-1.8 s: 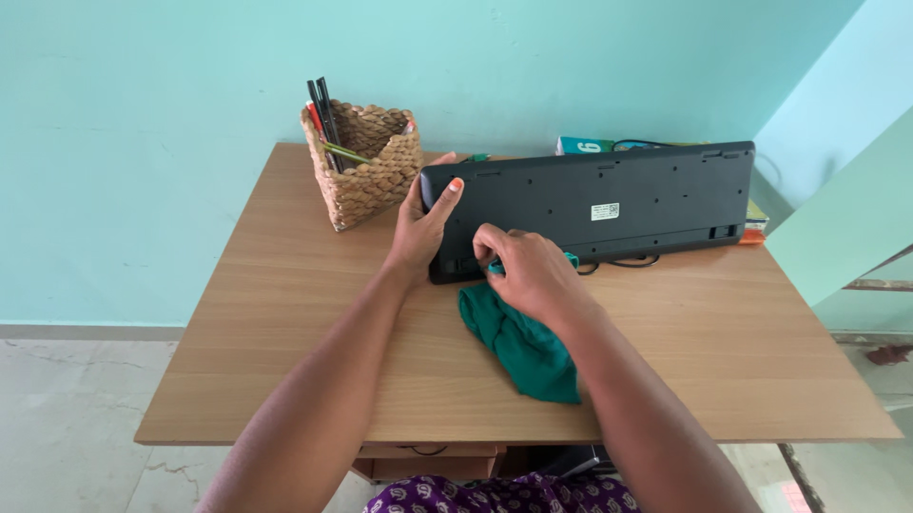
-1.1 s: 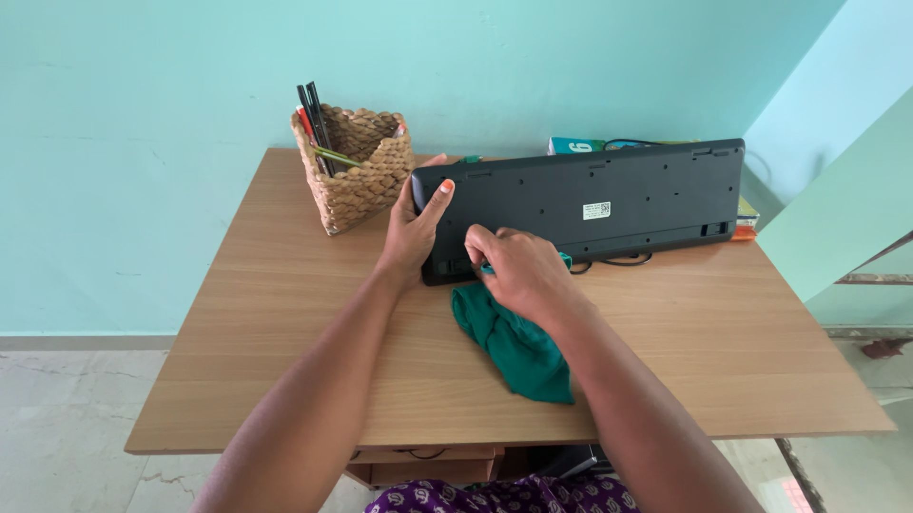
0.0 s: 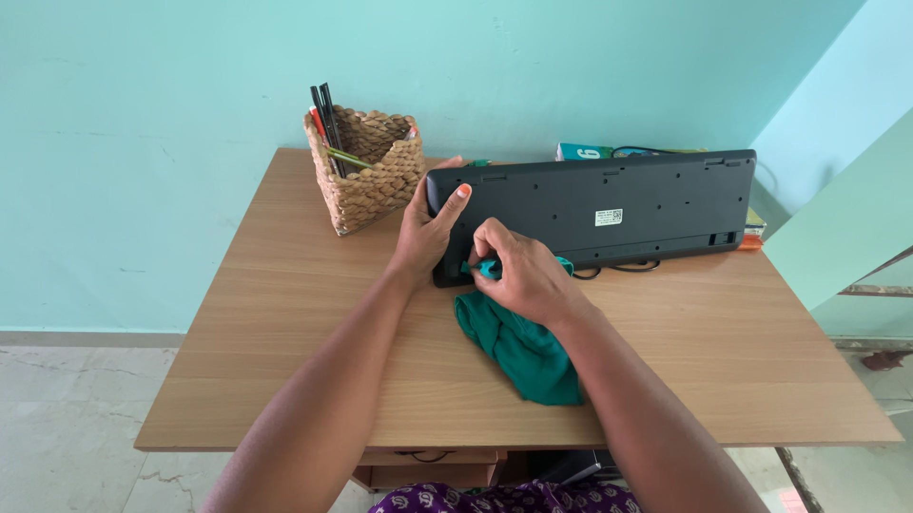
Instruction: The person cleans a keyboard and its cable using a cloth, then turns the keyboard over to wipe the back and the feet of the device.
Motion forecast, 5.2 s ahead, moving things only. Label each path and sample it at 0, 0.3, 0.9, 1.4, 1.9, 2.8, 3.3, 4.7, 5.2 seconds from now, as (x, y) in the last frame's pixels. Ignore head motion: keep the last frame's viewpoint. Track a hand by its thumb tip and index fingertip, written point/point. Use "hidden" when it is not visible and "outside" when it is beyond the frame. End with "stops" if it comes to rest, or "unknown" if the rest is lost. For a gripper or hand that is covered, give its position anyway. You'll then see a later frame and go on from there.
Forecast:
green cloth: (521, 341) (516, 345) (513, 344) (514, 346) (486, 330) (468, 303) (468, 300) (508, 284) (506, 290)
left hand: (466, 187)/(460, 162) (465, 188)/(459, 163) (463, 188)/(459, 164) (459, 188)/(458, 164) (401, 166)/(463, 155) (405, 166)/(473, 155) (417, 169)/(476, 155) (439, 172)/(456, 147) (445, 172)/(456, 151)
right hand: (476, 273)/(487, 250) (470, 282)/(469, 263) (464, 273)/(470, 256) (466, 285)/(478, 266) (461, 269)/(448, 246) (466, 213)/(445, 173) (441, 236)/(445, 193) (517, 210)/(491, 185) (518, 200)/(514, 183)

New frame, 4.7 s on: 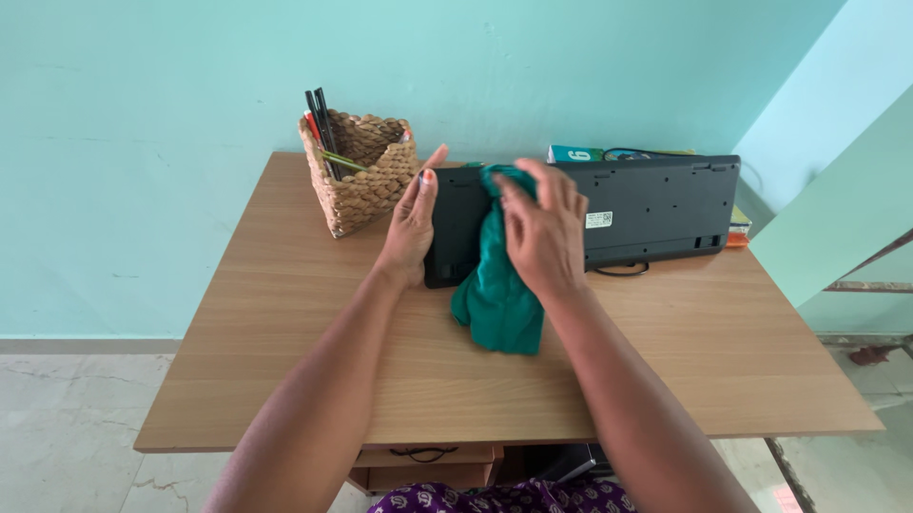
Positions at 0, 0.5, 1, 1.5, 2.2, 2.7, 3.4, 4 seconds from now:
green cloth: (498, 282) (496, 287) (494, 341) (582, 326) (606, 260) (670, 257) (644, 262) (661, 265)
left hand: (429, 172)/(446, 147) (435, 172)/(446, 152) (443, 176)/(448, 153) (446, 181)/(446, 156) (473, 217)/(453, 162) (472, 221)/(458, 169) (473, 219)/(451, 164) (469, 209)/(447, 166)
right hand: (506, 209)/(480, 184) (507, 199)/(502, 183) (450, 299)/(436, 291) (569, 280)/(555, 289) (578, 189)/(591, 143) (685, 170)/(684, 143) (699, 201)/(735, 225) (733, 228)/(782, 228)

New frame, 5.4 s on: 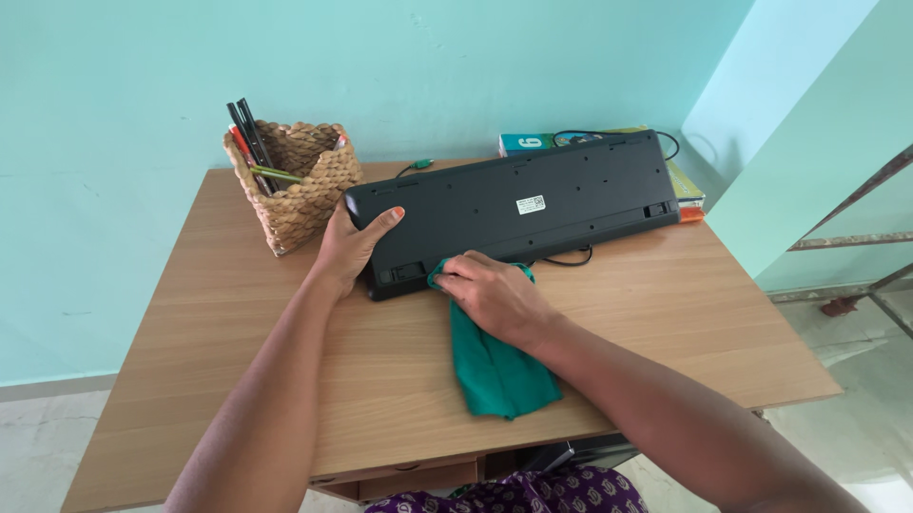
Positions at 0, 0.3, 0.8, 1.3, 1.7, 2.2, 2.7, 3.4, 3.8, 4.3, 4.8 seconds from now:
green cloth: (498, 356) (504, 349) (581, 293) (500, 328) (562, 282) (608, 275) (622, 269) (614, 272) (613, 277) (616, 274) (621, 272)
right hand: (448, 291)/(439, 283) (476, 271)/(473, 268) (592, 229)/(587, 223) (462, 276)/(453, 257) (581, 233)/(576, 224) (621, 221)/(613, 212) (651, 219)/(653, 213) (640, 222)/(655, 212) (632, 227)/(636, 225) (634, 223)/(637, 217) (647, 219)/(646, 213)

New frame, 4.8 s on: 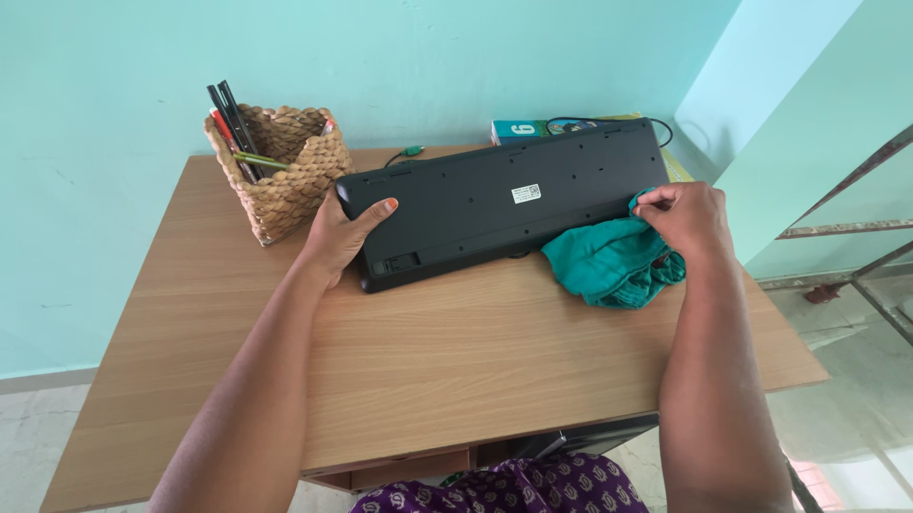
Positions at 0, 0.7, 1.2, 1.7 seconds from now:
green cloth: (613, 259) (571, 300) (486, 331) (547, 245)
right hand: (641, 206)/(639, 200) (536, 237)/(533, 232) (417, 290)/(402, 282) (565, 173)/(560, 171)

